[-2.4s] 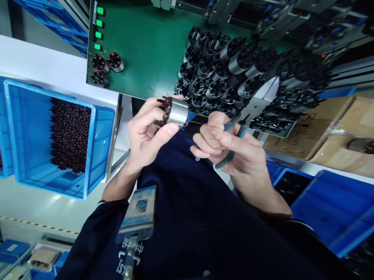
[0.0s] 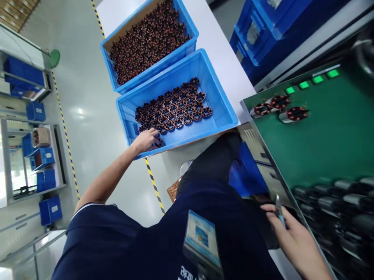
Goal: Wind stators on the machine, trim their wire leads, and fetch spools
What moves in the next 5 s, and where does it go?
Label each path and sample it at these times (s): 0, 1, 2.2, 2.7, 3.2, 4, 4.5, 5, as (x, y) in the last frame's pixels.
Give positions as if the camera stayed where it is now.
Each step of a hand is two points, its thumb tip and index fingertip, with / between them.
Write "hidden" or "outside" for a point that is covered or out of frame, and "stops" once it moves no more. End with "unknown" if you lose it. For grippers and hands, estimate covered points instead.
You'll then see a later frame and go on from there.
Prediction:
blue-handled cutting pliers: hidden (296, 234) hidden hidden outside (291, 222) (278, 220) (262, 195)
copper-wound stator: (294, 114) (298, 108) outside outside outside (269, 183) (170, 114) (157, 139)
left hand: (157, 147)/(158, 145) (295, 121)/(306, 109) outside outside unknown

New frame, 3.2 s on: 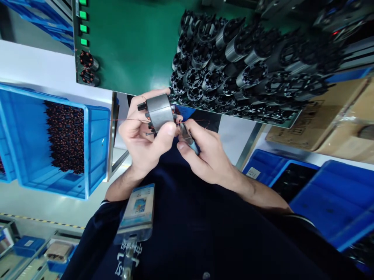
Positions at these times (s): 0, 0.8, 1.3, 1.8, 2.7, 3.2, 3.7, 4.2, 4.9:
blue-handled cutting pliers: (187, 135) (176, 129) (181, 130) (165, 127) (171, 131) (168, 134) (166, 131) (161, 132) (192, 124)
copper-wound stator: (159, 113) (145, 125) (57, 159) (100, 166) (96, 171) (99, 171) (98, 172) hidden hidden
copper-wound stator: (89, 77) (89, 77) (89, 77) (89, 77) (89, 77) (89, 77) (89, 77) (89, 77) (110, 87)
left hand: (172, 129)/(171, 120) (151, 124)/(149, 131) (67, 163)/(64, 164) (105, 167)/(102, 164) (97, 167)/(100, 171) (101, 168)/(80, 166) (97, 172)/(79, 165) (87, 113)/(74, 101) unknown
right hand: (176, 145)/(172, 141) (175, 136)/(170, 137) (179, 140)/(180, 140) (163, 135)/(167, 134) (167, 139)/(172, 136) (166, 141)/(170, 137) (164, 138)/(168, 135) (159, 137)/(160, 137) (175, 128)/(170, 126)

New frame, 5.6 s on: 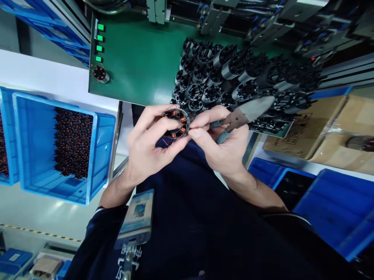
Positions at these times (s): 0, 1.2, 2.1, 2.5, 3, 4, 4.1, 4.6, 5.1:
blue-handled cutting pliers: (235, 121) (186, 143) (176, 141) (166, 135) (176, 134) (170, 137) (173, 135) (190, 136) (216, 129)
copper-wound stator: (176, 123) (157, 117) (156, 127) (140, 135) (65, 158) hidden hidden hidden hidden
copper-wound stator: (100, 75) (100, 75) (100, 75) (100, 75) (100, 75) (100, 75) (100, 75) (101, 84) (148, 131)
left hand: (188, 134)/(185, 128) (162, 130)/(166, 125) (160, 130)/(161, 132) (142, 133)/(145, 141) (80, 158)/(64, 148) (91, 129)/(78, 115) (99, 115)/(84, 98) (114, 84)/(111, 89) (170, 139)/(160, 136)
right hand: (185, 129)/(185, 126) (175, 150)/(171, 149) (169, 150)/(164, 152) (165, 145)/(164, 146) (172, 146)/(177, 142) (166, 141)/(166, 136) (169, 141)/(168, 135) (187, 147)/(179, 133) (163, 139)/(162, 124)

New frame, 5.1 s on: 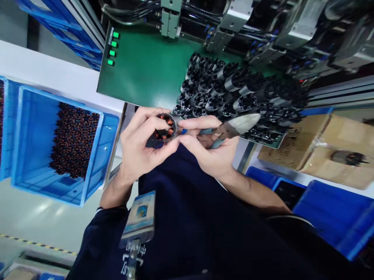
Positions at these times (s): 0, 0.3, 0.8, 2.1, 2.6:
blue-handled cutting pliers: (228, 130) (206, 119) (230, 112) (180, 144) (176, 135)
copper-wound stator: (166, 128) (164, 124) (166, 126) (162, 127) (152, 127)
left hand: (183, 138)/(174, 134) (177, 135)/(170, 131) (165, 135)/(167, 135) (177, 133)/(170, 130) (157, 126)/(152, 135)
right hand: (178, 136)/(175, 123) (174, 136)/(178, 134) (203, 142)/(202, 144) (174, 152)/(172, 151) (171, 144)/(170, 140)

